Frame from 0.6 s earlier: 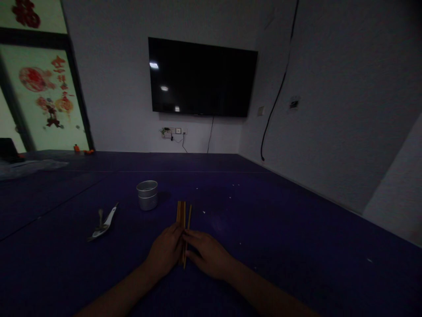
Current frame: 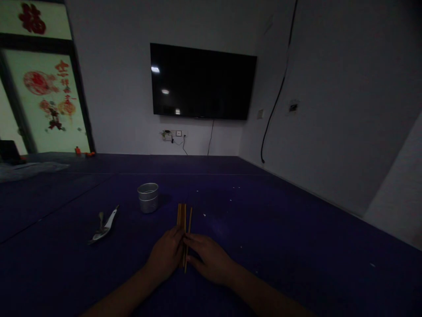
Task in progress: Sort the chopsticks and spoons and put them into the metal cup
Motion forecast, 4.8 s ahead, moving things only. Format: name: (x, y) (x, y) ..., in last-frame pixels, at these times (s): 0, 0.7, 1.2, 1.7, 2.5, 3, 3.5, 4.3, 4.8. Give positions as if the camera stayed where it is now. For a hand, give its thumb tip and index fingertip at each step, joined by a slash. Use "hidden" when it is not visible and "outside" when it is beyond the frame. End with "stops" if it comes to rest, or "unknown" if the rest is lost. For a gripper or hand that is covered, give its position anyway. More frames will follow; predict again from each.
left hand: (181, 242)/(187, 232) (181, 242)/(187, 232) (181, 242)/(187, 233) (181, 242)/(187, 234) (181, 242)/(187, 234) (181, 242)/(187, 234) (182, 242)/(188, 234) (183, 244)/(190, 233) (146, 216)/(143, 217)
right hand: (188, 261)/(179, 242) (187, 262)/(179, 243) (187, 262)/(179, 244) (187, 262)/(180, 243) (187, 261)/(179, 242) (188, 259)/(180, 244) (188, 253)/(179, 245) (187, 250)/(180, 235) (190, 248)/(181, 240)

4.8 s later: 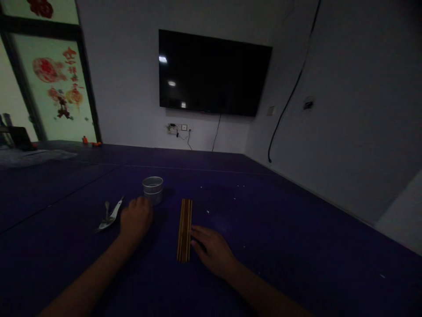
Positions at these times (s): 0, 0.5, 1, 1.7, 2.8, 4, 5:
white ceramic soup spoon: (113, 217) (120, 207) (126, 197) (194, 236) (200, 227) (196, 232) (197, 232)
right hand: (193, 243)/(184, 235) (192, 245)/(183, 238) (193, 244)/(183, 237) (197, 240)/(189, 237) (200, 231)/(196, 220) (199, 235)/(197, 234) (196, 240)/(196, 227)

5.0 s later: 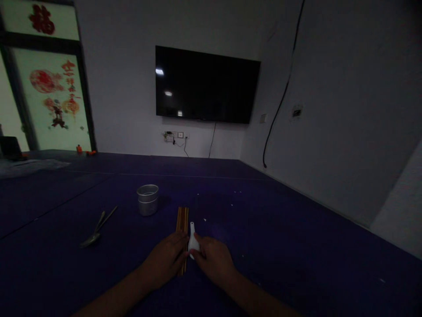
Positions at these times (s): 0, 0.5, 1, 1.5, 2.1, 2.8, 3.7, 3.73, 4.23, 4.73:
left hand: (187, 255)/(194, 241) (187, 255)/(194, 241) (188, 255)/(195, 241) (187, 255)/(194, 240) (189, 254)/(195, 242) (188, 254)/(194, 241) (189, 254)/(195, 242) (189, 254)/(195, 242) (187, 252)/(195, 244) (166, 233)/(166, 237)

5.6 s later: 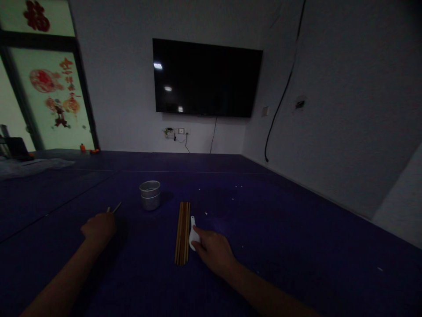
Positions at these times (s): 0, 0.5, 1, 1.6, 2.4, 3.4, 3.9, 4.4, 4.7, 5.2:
metal spoon: (107, 212) (109, 212) (114, 208) (201, 233) (206, 240) (215, 230) (220, 225) (220, 219) (216, 217) (209, 221)
left hand: (110, 220)/(111, 225) (110, 220)/(113, 226) (119, 213)/(119, 217) (186, 246)/(199, 234) (187, 240)/(185, 241) (189, 242)/(187, 245) (190, 244)/(191, 243) (190, 247)/(192, 243) stops
right hand: (194, 243)/(191, 227) (194, 244)/(191, 229) (194, 244)/(191, 231) (197, 238)/(191, 228) (207, 242)/(197, 244) (207, 227)/(199, 235) (213, 221)/(206, 215) (214, 218)/(206, 223) (211, 219)/(204, 215) (208, 220)/(205, 228)

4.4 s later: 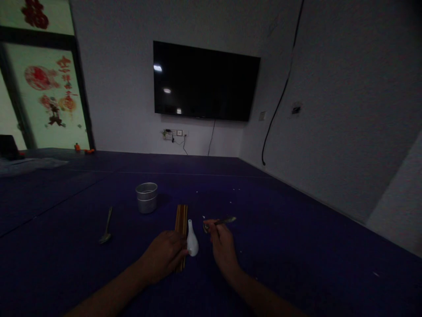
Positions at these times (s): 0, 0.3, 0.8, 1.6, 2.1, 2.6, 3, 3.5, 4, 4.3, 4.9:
metal spoon: (218, 223) (214, 220) (207, 225) (209, 229) (201, 228) (201, 229) (201, 230) (200, 230) (202, 231) (200, 227) (200, 227)
right hand: (212, 221)/(203, 226) (208, 222)/(201, 219) (205, 223)/(202, 232) (206, 230)/(204, 237) (202, 234)/(199, 238) (203, 234)/(197, 236) (204, 234)/(194, 231) (203, 235)/(194, 231) (204, 236)/(193, 234) (201, 236)/(193, 233) (199, 238)/(192, 236)

